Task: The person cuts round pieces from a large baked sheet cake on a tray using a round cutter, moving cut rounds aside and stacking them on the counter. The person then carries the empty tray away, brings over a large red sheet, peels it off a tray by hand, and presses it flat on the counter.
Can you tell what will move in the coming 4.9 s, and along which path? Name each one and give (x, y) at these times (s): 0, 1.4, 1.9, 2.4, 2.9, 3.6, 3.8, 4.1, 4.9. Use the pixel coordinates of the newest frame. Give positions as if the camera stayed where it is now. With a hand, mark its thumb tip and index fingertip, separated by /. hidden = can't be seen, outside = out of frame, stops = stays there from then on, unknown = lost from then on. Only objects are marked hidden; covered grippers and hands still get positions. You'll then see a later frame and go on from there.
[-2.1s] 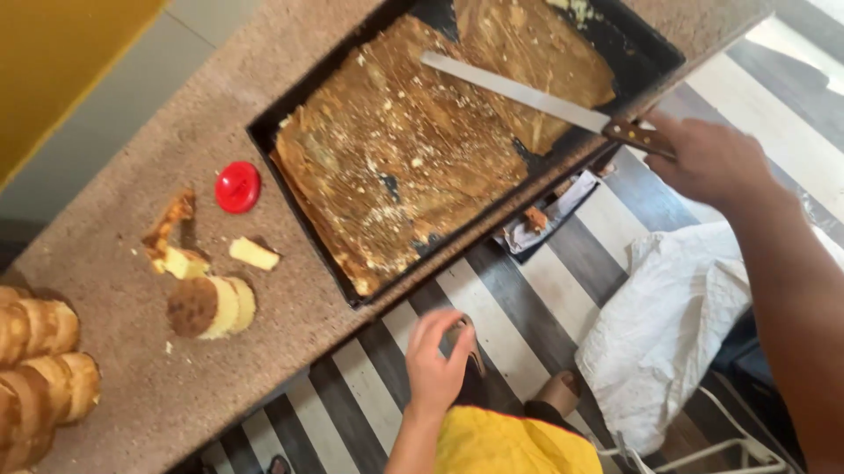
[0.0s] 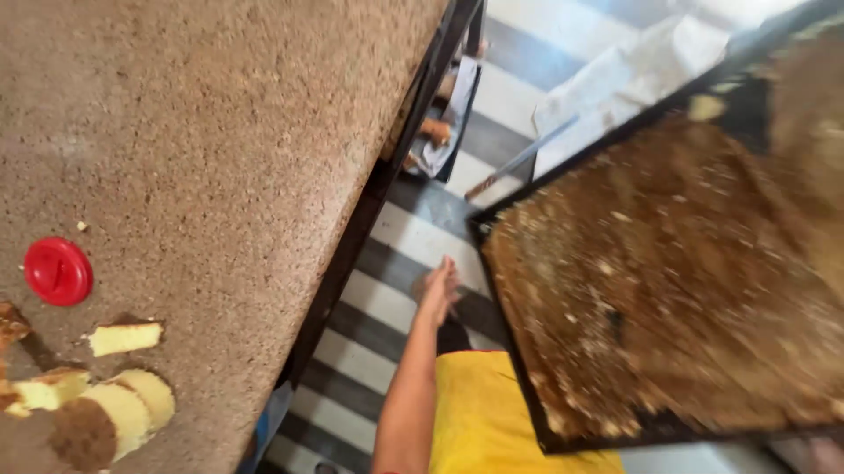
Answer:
long serrated knife with wooden handle: (521, 159) hidden (747, 46) outside stops
black tray lined with crumby brown paper: (686, 270) (429, 287) (429, 287) (429, 287) (429, 287) (417, 293) (413, 285) (435, 277) (420, 282)
black tray of cake scraps and white paper: (442, 121) (442, 121) (442, 121) (442, 121) (497, 165) (528, 163) stops
tray of golden sheet cake with paper label: hidden (503, 137) (503, 137) (503, 137) (503, 137) (503, 137) (503, 137) (503, 137) (478, 114)
left hand: (448, 258)/(460, 270) (396, 348)/(392, 344) (429, 259)/(397, 243) (424, 262)/(394, 246) (421, 262)/(393, 245) (424, 263)/(399, 246) (424, 251)/(397, 235) (434, 262)/(406, 245) (391, 184)/(386, 172)
right hand: (842, 379)/(822, 327) (572, 242)/(573, 246) (756, 170)/(790, 129) (722, 138)/(696, 135) (486, 220)/(489, 210) (447, 246)/(454, 250) (443, 262)/(455, 275) (429, 279)/(434, 286) (518, 195)/(515, 181)

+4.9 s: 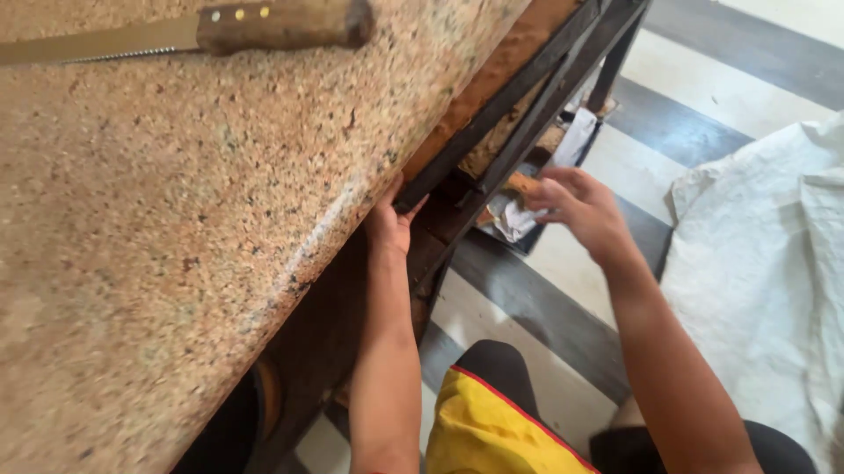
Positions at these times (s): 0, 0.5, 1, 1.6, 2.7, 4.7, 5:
long serrated knife with wooden handle: (171, 36) (171, 36) (171, 36) (171, 36) (171, 36) (171, 36) (320, 296)
tray of golden sheet cake with paper label: (494, 86) (626, 301) outside (785, 192) (739, 149) stops
tray of pale wrinkled sheet cake: (508, 132) (508, 132) (508, 132) (493, 125) outside hidden hidden
black baking tray with stained underside: hidden hidden hidden hidden (515, 167) outside (707, 144)
red sheet cake: hidden hidden hidden hidden (483, 144) outside (706, 154)
red-stained baking paper sheet: hidden hidden hidden hidden (518, 143) hidden outside
left hand: (398, 182)/(396, 172) (425, 383)/(442, 346) (626, 404)/(624, 392) (527, 183)/(508, 182) (640, 385)/(647, 382) outside (376, 465)/(335, 406)
right hand: (549, 185)/(548, 173) (724, 425)/(739, 373) outside (787, 330)/(787, 313) outside unknown

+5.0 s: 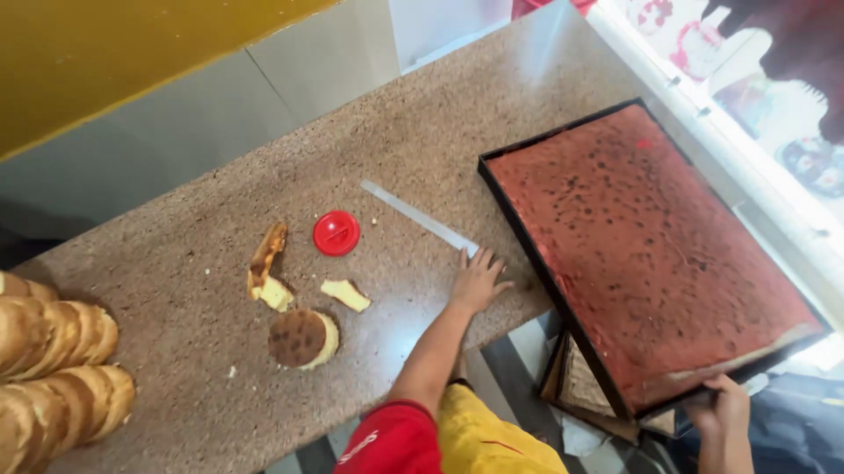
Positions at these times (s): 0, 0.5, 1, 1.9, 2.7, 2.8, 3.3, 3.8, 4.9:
long serrated knife with wooden handle: (435, 228) (357, 269) (382, 259) (479, 218) stops
black baking tray with stained underside: (646, 257) (620, 141) (510, 168) (483, 161) (478, 177) (478, 169) (477, 175) (477, 183) (490, 175)
red sheet cake: (646, 257) (618, 140) hidden hidden hidden hidden hidden hidden hidden
red-stained baking paper sheet: (719, 365) (702, 232) hidden hidden hidden hidden hidden hidden hidden
round red plastic cutter: (336, 233) (303, 248) (365, 214) stops
long brown cake crust strip: (266, 257) (273, 240) (338, 204) stops
small yellow cake chunk: (276, 295) (288, 282) (356, 245) stops
yellow cake wedge with brown crust: (346, 295) (343, 282) (391, 248) stops
left hand: (513, 280)/(500, 256) (414, 305)/(399, 298) (379, 225)/(422, 181) (452, 274)/(451, 286) (467, 281)/(457, 290) (465, 279)/(456, 283) (479, 286)/(467, 294) (476, 290)/(468, 297) (454, 261)/(444, 268)
right hand: (710, 380)/(707, 356) (696, 249)/(708, 220) (625, 241)/(623, 189) (580, 255)/(549, 234) (595, 201)/(602, 202) (607, 203)/(602, 197) (602, 184)/(609, 187) (602, 186)/(597, 197) (611, 166)/(604, 187)

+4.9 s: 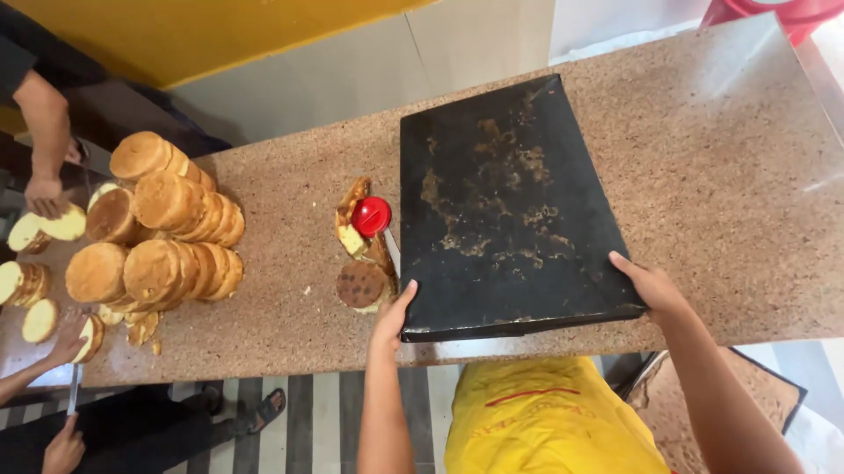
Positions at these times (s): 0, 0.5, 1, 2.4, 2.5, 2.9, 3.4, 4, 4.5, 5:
long serrated knife with wooden handle: (393, 253) (393, 253) (393, 253) (393, 253) (393, 253) (393, 253) (377, 330) (352, 256) stops
black baking tray with stained underside: (508, 213) (507, 200) (492, 200) (750, 188) (741, 188) (673, 223) (706, 233) (783, 254) stops
red sheet cake: hidden hidden (462, 216) (462, 216) (462, 216) (462, 216) (462, 216) (513, 219) (524, 216) (561, 231)
red-stained baking paper sheet: hidden hidden (462, 216) (462, 216) (462, 216) (462, 216) (462, 216) (515, 219) (526, 216) (559, 232)
round red plastic cutter: (372, 215) (372, 215) (372, 215) (372, 215) (372, 215) (372, 215) (352, 243) (396, 225) stops
small stack of brown-topped cake rounds: (364, 286) (364, 286) (364, 286) (364, 286) (364, 286) (364, 286) (330, 319) (318, 316) stops
long brown cake crust strip: (352, 199) (352, 199) (352, 199) (352, 199) (352, 199) (352, 199) (331, 230) (379, 203) stops
small yellow cake chunk: (351, 240) (351, 240) (351, 240) (351, 240) (351, 240) (351, 240) (334, 267) (326, 239) stops
yellow cake wedge with brown crust: (378, 254) (378, 254) (378, 254) (378, 254) (378, 254) (378, 254) (356, 276) (336, 267) stops
left hand: (414, 284)/(413, 285) (418, 289)/(417, 281) (414, 285)/(411, 281) (808, 346)/(801, 300) (697, 325)/(690, 300) (351, 370)/(346, 364) (384, 284)/(381, 266) (409, 287)/(411, 284) (459, 301)/(452, 289) (457, 329)/(451, 323)
right hand: (618, 254)/(611, 270) (611, 258)/(600, 262) (594, 261)/(590, 265) (793, 329)/(799, 301) (798, 335)/(795, 309) (779, 340)/(757, 340) unknown

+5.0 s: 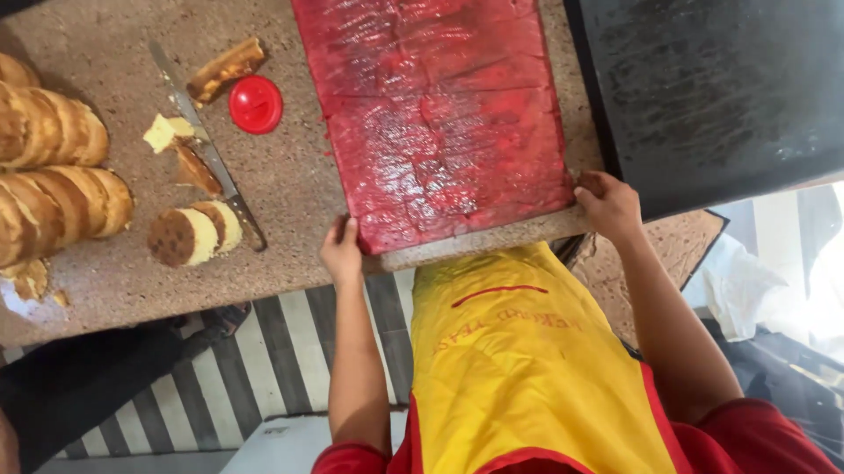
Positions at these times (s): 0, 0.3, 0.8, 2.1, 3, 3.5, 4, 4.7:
red sheet cake: (442, 99) (462, 118) stops
red-stained baking paper sheet: (442, 99) (457, 101) (457, 101) (454, 120) (460, 123) stops
left hand: (358, 224)/(352, 217) (357, 236)/(355, 235) (372, 235)/(369, 238) (386, 245)/(384, 241) (403, 243)/(401, 240) (405, 238)/(407, 232) (407, 234)/(405, 228) (433, 247)/(433, 234)
right hand: (577, 192)/(581, 181) (569, 197)/(574, 192) (581, 194)/(577, 197) (576, 191)/(573, 195) (564, 198)/(558, 201) (559, 193)/(553, 199) (565, 188)/(559, 194) (563, 191)/(561, 197)

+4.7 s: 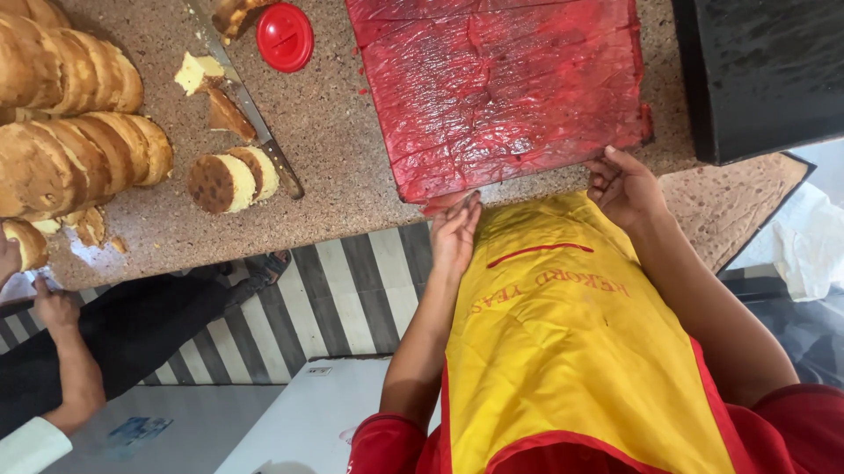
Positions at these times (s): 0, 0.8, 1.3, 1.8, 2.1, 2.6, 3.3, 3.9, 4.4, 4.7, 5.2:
red-stained baking paper sheet: (501, 68) (494, 68) (488, 71) (486, 68) (485, 69) (478, 63) (491, 63) (498, 67) (495, 58) (498, 53) (500, 46)
left hand: (461, 209)/(461, 196) (494, 187)/(499, 181) (493, 191)/(503, 176) (495, 198)/(511, 186) (495, 201)/(513, 191) (492, 203)/(510, 193) (439, 197)/(444, 194) (431, 194)/(444, 195) (426, 172)/(440, 172) (430, 155)/(445, 155) (415, 190)/(414, 187)
right hand: (610, 150)/(607, 157) (600, 161)/(596, 164) (577, 172)/(573, 164) (580, 173)/(576, 162) (583, 170)/(581, 166) (599, 167)/(592, 167) (630, 163)/(621, 168) (631, 146)/(632, 156) (635, 135)/(630, 138) (644, 132)/(631, 130) (586, 159)/(607, 112)

